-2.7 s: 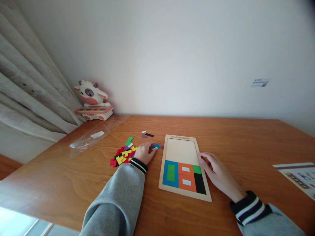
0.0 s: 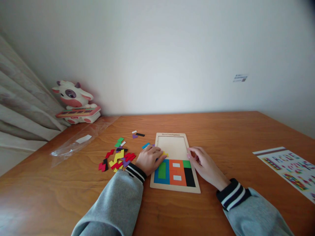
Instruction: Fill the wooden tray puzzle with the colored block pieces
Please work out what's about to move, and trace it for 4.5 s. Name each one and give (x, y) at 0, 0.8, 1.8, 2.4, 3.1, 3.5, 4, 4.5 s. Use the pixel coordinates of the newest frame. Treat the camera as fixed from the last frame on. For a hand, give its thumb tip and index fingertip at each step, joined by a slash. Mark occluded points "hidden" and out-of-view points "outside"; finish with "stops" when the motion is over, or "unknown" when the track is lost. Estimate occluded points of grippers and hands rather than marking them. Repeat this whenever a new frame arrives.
left hand: (165, 156)/(165, 154) (162, 161)/(165, 155) (132, 151)/(133, 148) (130, 151)/(133, 150) (154, 151)/(157, 150) (157, 152)/(161, 151) (157, 157)/(163, 148) (159, 159)/(164, 153)

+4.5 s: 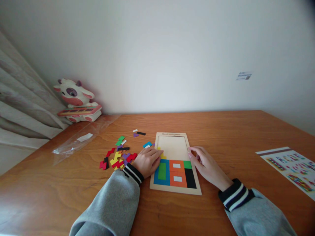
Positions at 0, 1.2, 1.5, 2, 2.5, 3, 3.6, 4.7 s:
wooden puzzle tray: (174, 160) (174, 160) (172, 161) (174, 166) (175, 168) stops
yellow T-shaped block: (159, 149) (159, 152) (158, 151) (159, 154) (160, 156) (159, 158) stops
left hand: (160, 158)/(164, 152) (162, 159)/(163, 158) (161, 158)/(161, 159) (162, 160)/(160, 164) (162, 161)/(160, 166) (161, 161)/(159, 166) (124, 151)/(118, 153) (128, 148)/(126, 147)
right hand: (190, 154)/(188, 150) (190, 155)/(186, 150) (189, 158)/(182, 152) (189, 157)/(185, 154) (188, 159)/(182, 153) (189, 159)/(184, 154) stops

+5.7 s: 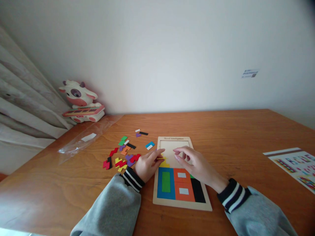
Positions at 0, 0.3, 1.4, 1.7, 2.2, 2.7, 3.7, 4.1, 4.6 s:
yellow T-shaped block: (160, 159) (161, 157) (167, 157) stops
yellow T-shaped block: (122, 168) (122, 168) (122, 168) (122, 168) (122, 168) (121, 168) (120, 166) (123, 163) (126, 158)
left hand: (162, 158)/(164, 150) (163, 160)/(161, 151) (163, 162)/(169, 155) (163, 163)/(168, 157) (162, 162)/(166, 158) (149, 153)/(152, 152) (117, 168)/(122, 161) (125, 164)/(129, 160) (130, 159)/(127, 153)
right hand: (176, 157)/(173, 153) (164, 158)/(163, 157) (169, 151)/(168, 152) (168, 152)/(169, 153) (169, 150)/(169, 154) (176, 143)/(173, 147) (190, 138)/(186, 142) stops

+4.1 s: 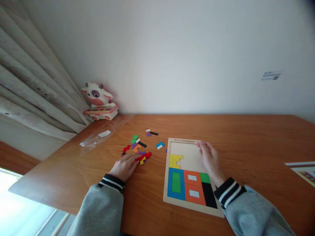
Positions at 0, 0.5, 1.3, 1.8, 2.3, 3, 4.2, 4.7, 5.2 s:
yellow T-shaped block: (137, 158) (141, 154) (183, 155) (185, 153) (183, 160) (181, 161) (181, 163) (183, 161) (183, 161)
left hand: (137, 160)/(141, 157) (142, 156)/(140, 150) (178, 157)/(180, 154) (179, 159)/(182, 157) (174, 162)/(183, 158) (176, 165)/(180, 163) (174, 163)/(180, 162) (172, 161)/(177, 160) (149, 165)/(148, 151)
right hand: (201, 142)/(196, 145) (200, 142)/(195, 146) (182, 156)/(180, 156) (184, 155)/(183, 152) (185, 158)/(182, 154) (181, 163)/(180, 156) (184, 159)/(179, 154) (186, 155)/(182, 153) (190, 149)/(188, 149)

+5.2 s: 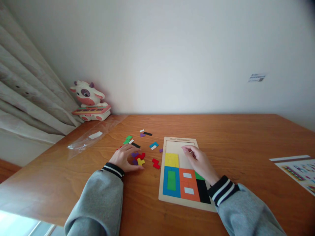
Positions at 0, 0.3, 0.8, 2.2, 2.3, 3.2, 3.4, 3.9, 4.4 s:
red Z-shaped block: (156, 164) (156, 164) (156, 164) (179, 159) (178, 157) (194, 164) (196, 164) stops
left hand: (142, 166)/(141, 152) (142, 163)/(143, 155) (137, 152)/(139, 150) (178, 158)/(177, 153) (177, 157)/(177, 153) (172, 160)/(175, 158) (171, 160)/(175, 158) (167, 157)/(170, 155) (141, 153)/(145, 151)
right hand: (184, 149)/(181, 149) (183, 150)/(181, 150) (182, 150)/(181, 150) (180, 155)/(177, 152) (179, 156)/(177, 154) (191, 161)/(192, 158) (191, 163)/(193, 160) (192, 154)/(194, 160) (193, 152)/(197, 160)

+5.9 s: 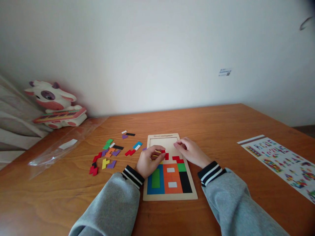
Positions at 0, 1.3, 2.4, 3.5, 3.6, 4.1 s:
red Z-shaped block: (165, 155) (171, 160) stops
red Z-shaped block: (130, 153) (130, 153) (130, 153) hidden hidden (135, 159)
left hand: (166, 155)/(166, 152) (161, 160)/(169, 163) (154, 160)/(166, 154) (142, 152)/(144, 151) (141, 151)/(141, 151) (137, 155)/(145, 150)
right hand: (175, 144)/(176, 147) (174, 149)/(174, 151) (173, 153)/(175, 157) (173, 149)/(176, 154) stops

